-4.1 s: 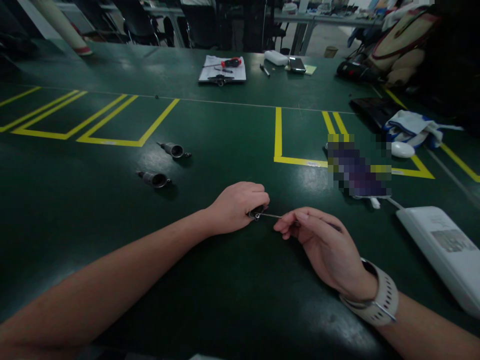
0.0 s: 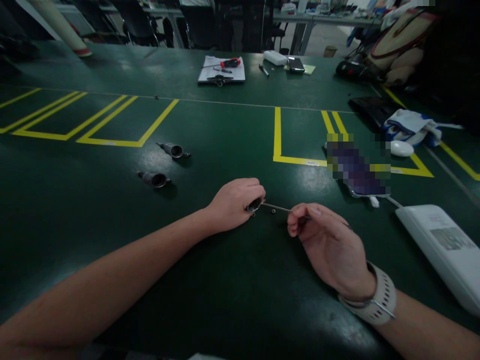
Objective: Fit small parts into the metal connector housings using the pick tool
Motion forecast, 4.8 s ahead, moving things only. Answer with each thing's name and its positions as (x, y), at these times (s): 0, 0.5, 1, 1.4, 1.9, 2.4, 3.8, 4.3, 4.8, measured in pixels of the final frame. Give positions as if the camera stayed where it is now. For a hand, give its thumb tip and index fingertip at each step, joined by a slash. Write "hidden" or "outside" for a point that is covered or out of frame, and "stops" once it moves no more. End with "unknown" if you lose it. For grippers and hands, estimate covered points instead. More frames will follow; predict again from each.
purple-handled pick tool: (301, 215) (299, 225) (310, 226) (307, 224) (294, 215) (257, 276) (333, 280) (313, 295) (308, 312)
metal connector housing: (253, 205) (255, 207) (255, 208) (252, 205) (242, 185) (234, 177) (256, 210) (262, 226) (261, 231)
small metal ring: (273, 211) (273, 211) (273, 211) (273, 211) hidden hidden (273, 227) hidden hidden
left hand: (258, 200)/(259, 206) (259, 202)/(258, 206) (258, 202)/(259, 206) (266, 203)/(259, 206) (263, 184)/(249, 183) (257, 175)/(241, 170) (261, 222)/(265, 198) (270, 231)/(273, 218) (268, 230)/(274, 224)
right hand: (308, 209)/(298, 216) (288, 223)/(277, 224) (300, 219)/(291, 229) (296, 218)/(288, 228) (282, 219)/(275, 209) (262, 286)/(234, 276) (306, 270)/(296, 274) (286, 281)/(281, 279) (282, 287)/(277, 289)

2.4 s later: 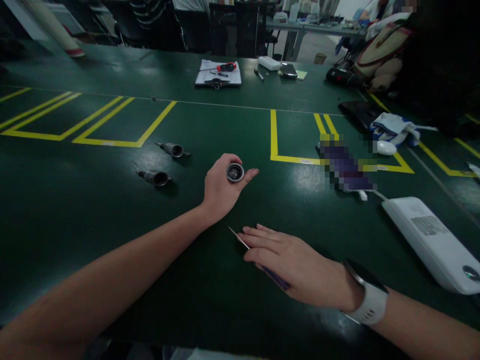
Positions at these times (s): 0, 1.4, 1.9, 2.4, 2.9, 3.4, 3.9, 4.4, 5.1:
purple-handled pick tool: (259, 263) (327, 258) (311, 272) (307, 286) (313, 232) (313, 270) (336, 279) (307, 240) (321, 291)
metal connector housing: (235, 173) (258, 202) (263, 216) (262, 220) (259, 209) (261, 203) (264, 217) stops
small metal ring: (268, 238) (268, 238) (268, 238) (268, 238) (268, 238) (272, 240) (264, 231) (264, 231) (275, 222)
left hand: (257, 172)/(241, 167) (263, 212)/(265, 191) (271, 220)/(273, 208) (269, 219)/(274, 214) (269, 220)/(264, 196) (266, 206)/(265, 190) (270, 218)/(270, 203) (268, 213)/(267, 200) (265, 218)/(269, 202)
right hand: (264, 273)/(238, 264) (304, 252)/(295, 255) (287, 262)/(282, 261) (283, 267)/(279, 270) (300, 226)/(295, 244) (291, 261)/(291, 273) (317, 268)/(304, 277) (290, 236)/(286, 251) (299, 275)/(296, 283)

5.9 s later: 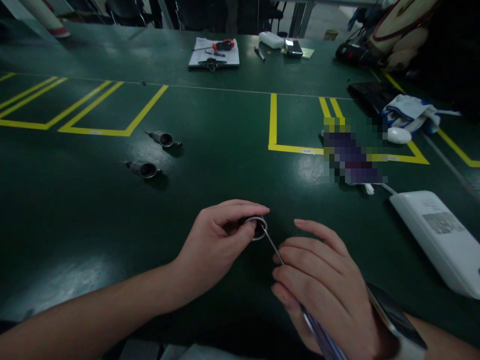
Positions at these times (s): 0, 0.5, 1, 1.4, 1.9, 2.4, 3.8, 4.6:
purple-handled pick tool: (302, 307) (303, 237) (300, 289) (329, 313) (310, 296) (307, 306) (316, 217) (288, 205)
metal connector housing: (255, 227) (249, 203) (250, 206) (252, 213) (260, 223) (256, 227) (246, 181) (244, 183)
small metal ring: (251, 239) (251, 239) (262, 245) (265, 231) hidden hidden hidden hidden
left hand: (258, 223)/(272, 213) (259, 216)/(253, 190) (256, 215)/(255, 193) (258, 218)/(256, 199) (265, 228)/(266, 215) (257, 225)/(266, 220) (259, 190)/(253, 179) (262, 184)/(249, 186)
right hand: (280, 280)/(274, 285) (284, 231)/(281, 253) (282, 270)/(278, 288) (303, 287)/(290, 299) (289, 275)/(279, 286) (283, 280)/(276, 294) (311, 210)/(292, 209) (281, 201)/(270, 204)

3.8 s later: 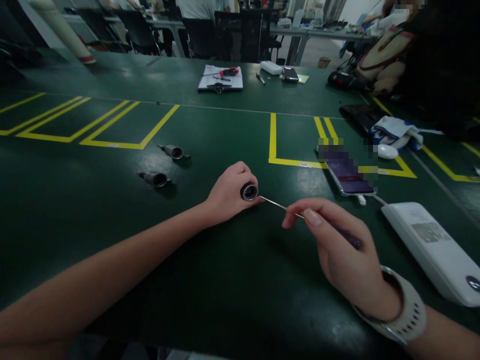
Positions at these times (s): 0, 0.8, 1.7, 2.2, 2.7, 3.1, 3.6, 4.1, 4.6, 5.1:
purple-handled pick tool: (309, 220) (286, 212) (284, 208) (284, 207) (285, 207) (290, 208) (290, 212) (295, 219) stops
metal connector housing: (249, 191) (248, 193) (248, 194) (248, 194) (251, 199) (251, 199) (252, 203) (255, 205) (254, 204) (252, 201)
left hand: (261, 199)/(255, 189) (264, 193)/(252, 195) (263, 193)/(253, 197) (262, 193)/(253, 197) (263, 200)/(256, 203) stops
right hand: (305, 215)/(289, 214) (280, 208)/(271, 211) (286, 204)/(278, 208) (285, 203)/(275, 207) (286, 200)/(279, 207) (292, 199)/(287, 210) (288, 204)/(282, 216) (283, 212)/(276, 223) (287, 214)/(282, 231) (289, 214)/(284, 230)

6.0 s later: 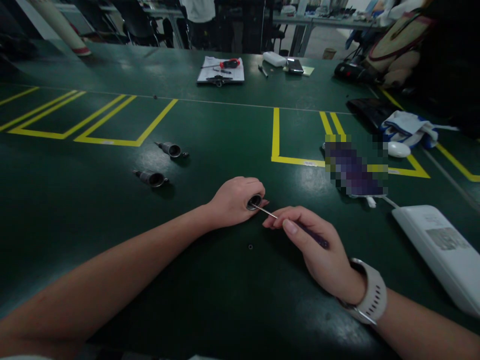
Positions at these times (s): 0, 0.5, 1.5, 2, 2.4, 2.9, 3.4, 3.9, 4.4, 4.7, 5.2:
purple-handled pick tool: (293, 225) (290, 212) (289, 217) (289, 221) (287, 212) (291, 212) (296, 215) (291, 221) (297, 223) (292, 211) (292, 213)
left hand: (267, 202)/(258, 203) (264, 198)/(257, 201) (255, 197)/(255, 201) (253, 195)/(253, 199) (258, 197)/(256, 201) (259, 203)/(258, 206) (259, 204)/(257, 207) (262, 202)/(258, 205) (259, 204)/(257, 206) stops
right hand: (284, 226)/(274, 228) (293, 206)/(282, 215) (287, 213)/(275, 219) (281, 218)/(269, 219) (288, 208)/(277, 214) (294, 202)/(287, 215) (298, 204)/(294, 219) (284, 216)/(272, 223) (288, 218)/(276, 225) (293, 205)/(285, 217) (292, 207)/(283, 217)

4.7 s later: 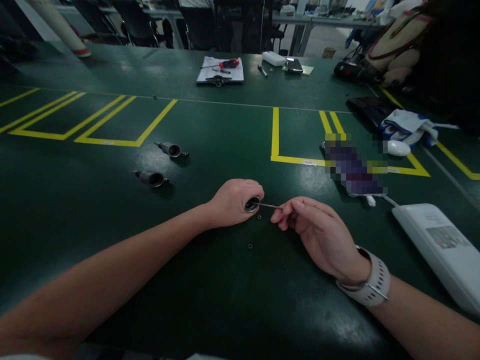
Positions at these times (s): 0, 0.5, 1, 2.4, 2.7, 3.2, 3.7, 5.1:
purple-handled pick tool: (291, 210) (291, 212) (291, 211) (300, 220) (305, 223) (298, 209) (259, 235) (308, 238)
metal connector housing: (252, 204) (253, 206) (253, 205) (255, 208) (255, 208) (246, 186) (236, 165) (236, 202)
left hand: (258, 204)/(256, 207) (257, 204)/(255, 207) (258, 203)/(256, 208) (259, 205)/(257, 207) (257, 204)/(257, 207) (253, 187)/(249, 186) (244, 169)/(239, 162) (249, 214)/(248, 189)
right hand: (292, 204)/(284, 215) (290, 205)/(282, 216) (293, 201)/(287, 214) (294, 211)/(288, 228) (299, 210)/(298, 230) (287, 210)/(283, 209) (255, 247)/(240, 236) (294, 241)/(280, 235)

